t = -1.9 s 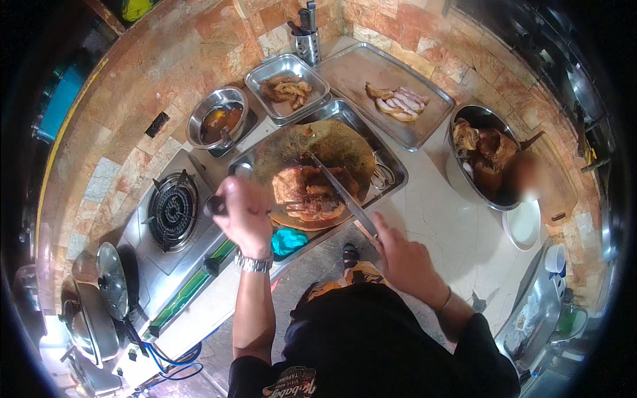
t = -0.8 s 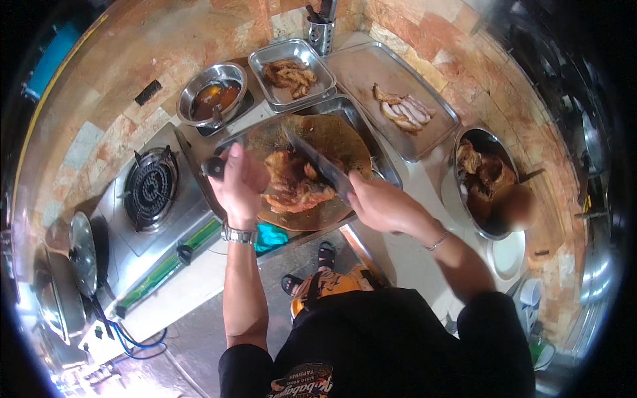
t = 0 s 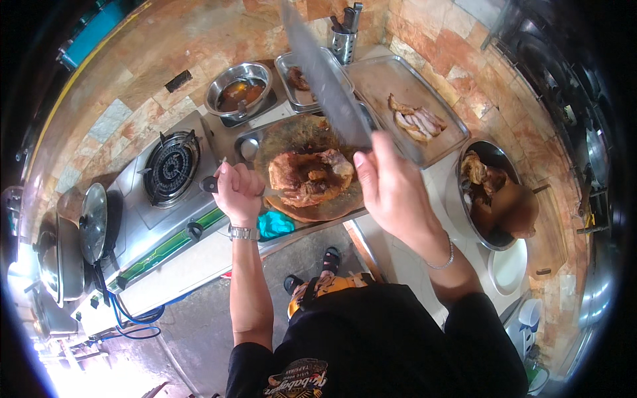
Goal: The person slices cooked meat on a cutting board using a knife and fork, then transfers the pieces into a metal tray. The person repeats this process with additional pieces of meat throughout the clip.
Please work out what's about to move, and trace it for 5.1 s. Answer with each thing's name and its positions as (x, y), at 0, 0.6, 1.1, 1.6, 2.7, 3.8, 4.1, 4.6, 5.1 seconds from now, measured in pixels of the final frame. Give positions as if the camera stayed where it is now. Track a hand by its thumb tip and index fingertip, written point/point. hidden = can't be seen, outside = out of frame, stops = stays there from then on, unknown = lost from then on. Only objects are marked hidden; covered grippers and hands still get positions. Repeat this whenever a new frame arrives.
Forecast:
large kitchen knife: (336, 99) (331, 125) (342, 145) (335, 178) (408, 168) (495, 217) (465, 187) (469, 198) (462, 189)
black-handled carving fork: (244, 189) (237, 197) (237, 208) (253, 177) (287, 144) (345, 83) (269, 104) (314, 99) (289, 90)
large chunk of roast pork: (297, 178) (297, 180) (297, 186) (294, 165) (302, 166) stops
small browned meat scrap: hidden hidden hidden hidden hidden hidden (338, 115) (338, 115) (409, 125)
left hand: (220, 164)/(233, 186) (204, 177)/(219, 196) (197, 195)/(216, 212) (257, 165)/(260, 180) (285, 115)/(287, 132) (398, 98)/(389, 112) (278, 86)/(280, 97) (327, 81)/(327, 89) (273, 64)/(275, 92)
right hand: (359, 162)/(372, 154) (353, 177)/(362, 170) (363, 185)/(373, 181) (355, 217)/(363, 209) (411, 204)/(414, 207) (490, 251)/(487, 252) (468, 225)/(465, 227) (467, 236)/(465, 233) (458, 235)/(458, 235)

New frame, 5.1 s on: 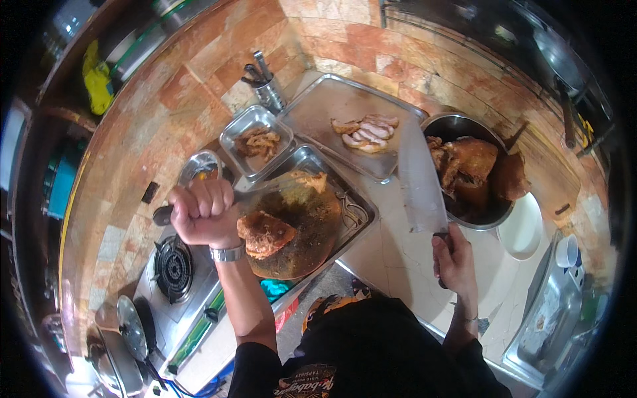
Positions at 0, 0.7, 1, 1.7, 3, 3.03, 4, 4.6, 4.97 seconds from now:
large kitchen knife: (423, 191) (433, 179) (284, 137) (351, 189) (312, 233) (313, 233) (307, 237) (294, 222) (276, 199)
black-handled carving fork: (199, 209) (258, 162) (213, 120) (212, 209) (194, 253) (195, 253) (215, 242) (228, 227) (230, 208)
left hand: (174, 201)/(192, 213) (237, 145)/(244, 170) (200, 100)/(194, 110) (206, 187)/(210, 199) (175, 231)/(183, 248) (177, 233)/(184, 248) (206, 222)/(210, 238) (232, 206)/(234, 217) (236, 188)/(241, 202)
right hand: (436, 240)/(437, 239) (436, 236)/(444, 230) (309, 175)/(315, 167) (374, 222)/(378, 221) (346, 261)/(351, 256) (345, 261)/(351, 255) (346, 269)/(348, 262) (315, 257)/(320, 247) (291, 227)/(299, 221)

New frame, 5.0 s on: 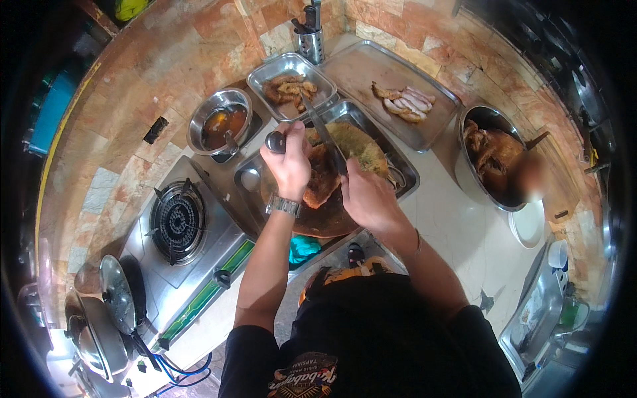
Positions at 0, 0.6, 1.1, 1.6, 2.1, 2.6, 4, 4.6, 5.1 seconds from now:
large kitchen knife: (330, 145) (342, 167) (344, 158) (352, 180) (332, 178) (425, 165) (452, 176) (337, 191) (329, 167)
black-handled carving fork: (286, 145) (285, 147) (266, 164) (262, 172) (271, 175) (310, 123) (289, 178) (279, 146) (286, 140)
large chunk of roast pork: (320, 175) (320, 175) (311, 179) (307, 180) (314, 183) (334, 183) (334, 183) (324, 181) (310, 179)
left hand: (298, 123)/(300, 140) (294, 124)/(296, 138) (263, 138)/(263, 151) (250, 145)/(251, 157) (265, 144)/(264, 164) (296, 93)/(301, 101) (280, 144)/(273, 170) (291, 118)/(288, 128) (300, 119)/(299, 129)
right hand: (345, 178)/(353, 173) (353, 197)/(362, 189) (357, 184)/(364, 177) (361, 206)/(371, 199) (346, 217)/(355, 212) (430, 207)/(436, 206) (464, 224)/(463, 215) (349, 230)/(355, 224) (339, 215)/(343, 203)

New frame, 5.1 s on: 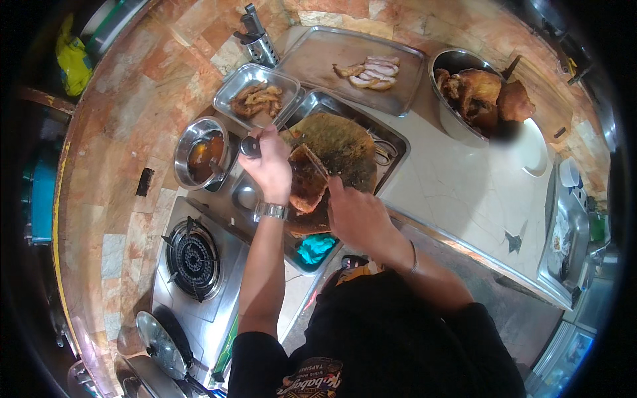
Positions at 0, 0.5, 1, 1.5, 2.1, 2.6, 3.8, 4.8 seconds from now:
large kitchen knife: (315, 162) (308, 156) (292, 143) (303, 155) (311, 162) (314, 153) (304, 163) (306, 160)
black-handled carving fork: (263, 151) (250, 159) (254, 157) (251, 171) (262, 164) (250, 173) (265, 175) (245, 190)
left hand: (269, 126)/(272, 137) (254, 132)/(254, 151) (259, 133)/(262, 144) (248, 148)/(246, 162) (269, 140)/(272, 155) (252, 148)/(256, 164) (272, 149)/(269, 169) (255, 160)/(254, 180)
right hand: (339, 205)/(339, 192) (331, 196)/(337, 187) (315, 180)/(317, 165) (315, 190)/(320, 179) (337, 204)/(340, 193) (335, 184)/(341, 174) (317, 194)/(321, 183) (321, 192)/(327, 183)

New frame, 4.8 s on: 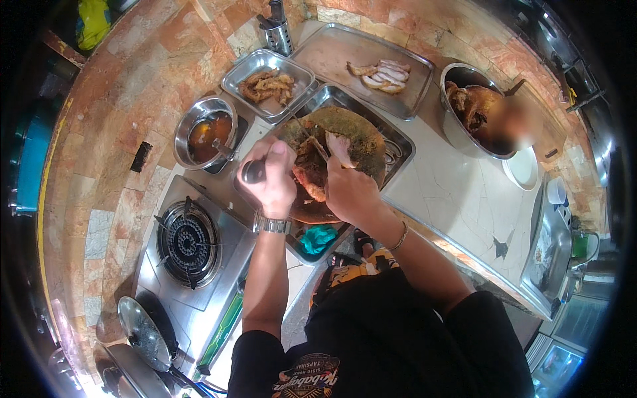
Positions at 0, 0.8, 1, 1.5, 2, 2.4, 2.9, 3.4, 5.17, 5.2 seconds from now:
large kitchen knife: (320, 149) (324, 156) (313, 144) (324, 157) (321, 158) (316, 119) (341, 152) (322, 182) (319, 189) (319, 190)
black-handled carving fork: (265, 170) (275, 157) (271, 153) (260, 159) (261, 159) (250, 164) (249, 175) (265, 171) (265, 154) (264, 154)
left hand: (280, 140)/(275, 161) (288, 132)/(283, 150) (284, 131)/(278, 150) (259, 134)/(256, 153) (260, 137)/(260, 150) (245, 140)/(244, 152) (244, 151)/(241, 163) (268, 144)/(266, 160) (275, 127)/(278, 142) (275, 128)/(277, 144)
right hand: (332, 182)/(337, 174) (346, 190)/(350, 180) (340, 184)/(344, 174) (343, 186)/(351, 177) (341, 189)/(348, 182) (340, 167)/(349, 160) (357, 181)/(366, 174) (345, 222)/(352, 217) (328, 219)/(335, 209) (335, 228)/(341, 217)

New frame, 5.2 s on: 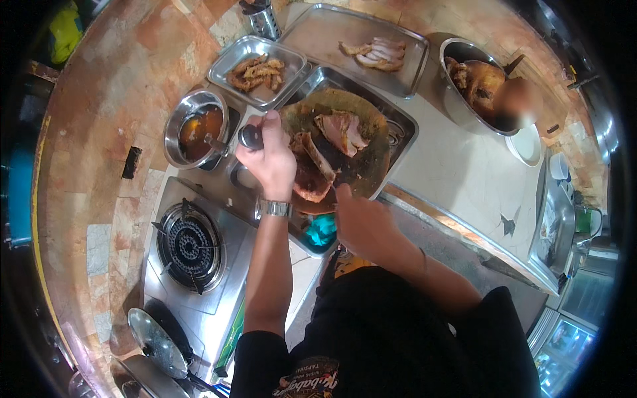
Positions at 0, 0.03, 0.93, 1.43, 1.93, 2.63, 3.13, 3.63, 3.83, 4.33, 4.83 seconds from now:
large kitchen knife: (322, 173) (323, 175) (305, 117) (333, 158) (326, 152) (329, 147) (319, 177) (299, 163) (305, 159) (313, 171) (303, 153)
black-handled carving fork: (262, 142) (261, 142) (252, 171) (237, 183) (237, 187) (244, 195) (254, 152) (257, 151) (231, 210) (259, 157) (257, 172)
pale pork slice: (317, 155) (317, 155) hidden hidden (327, 140) (329, 132) (327, 143) stops
left hand: (271, 111)/(275, 128) (271, 112)/(275, 129) (258, 140)/(263, 157) (233, 150)/(239, 165) (231, 154)/(236, 172) (239, 162)/(247, 166) (263, 125)/(268, 135) (270, 125)/(274, 141) (249, 161)/(251, 161) (271, 131)/(275, 144) (260, 144)/(268, 150)
right hand: (335, 204)/(342, 193) (343, 213)/(348, 201) (340, 175)/(350, 168) (354, 185)/(361, 181) (348, 176)/(356, 170) (351, 170)/(355, 158) (341, 204)/(349, 196) (326, 185)/(325, 176) (329, 186)/(329, 180) (338, 200)/(343, 192) (338, 187)/(345, 179)

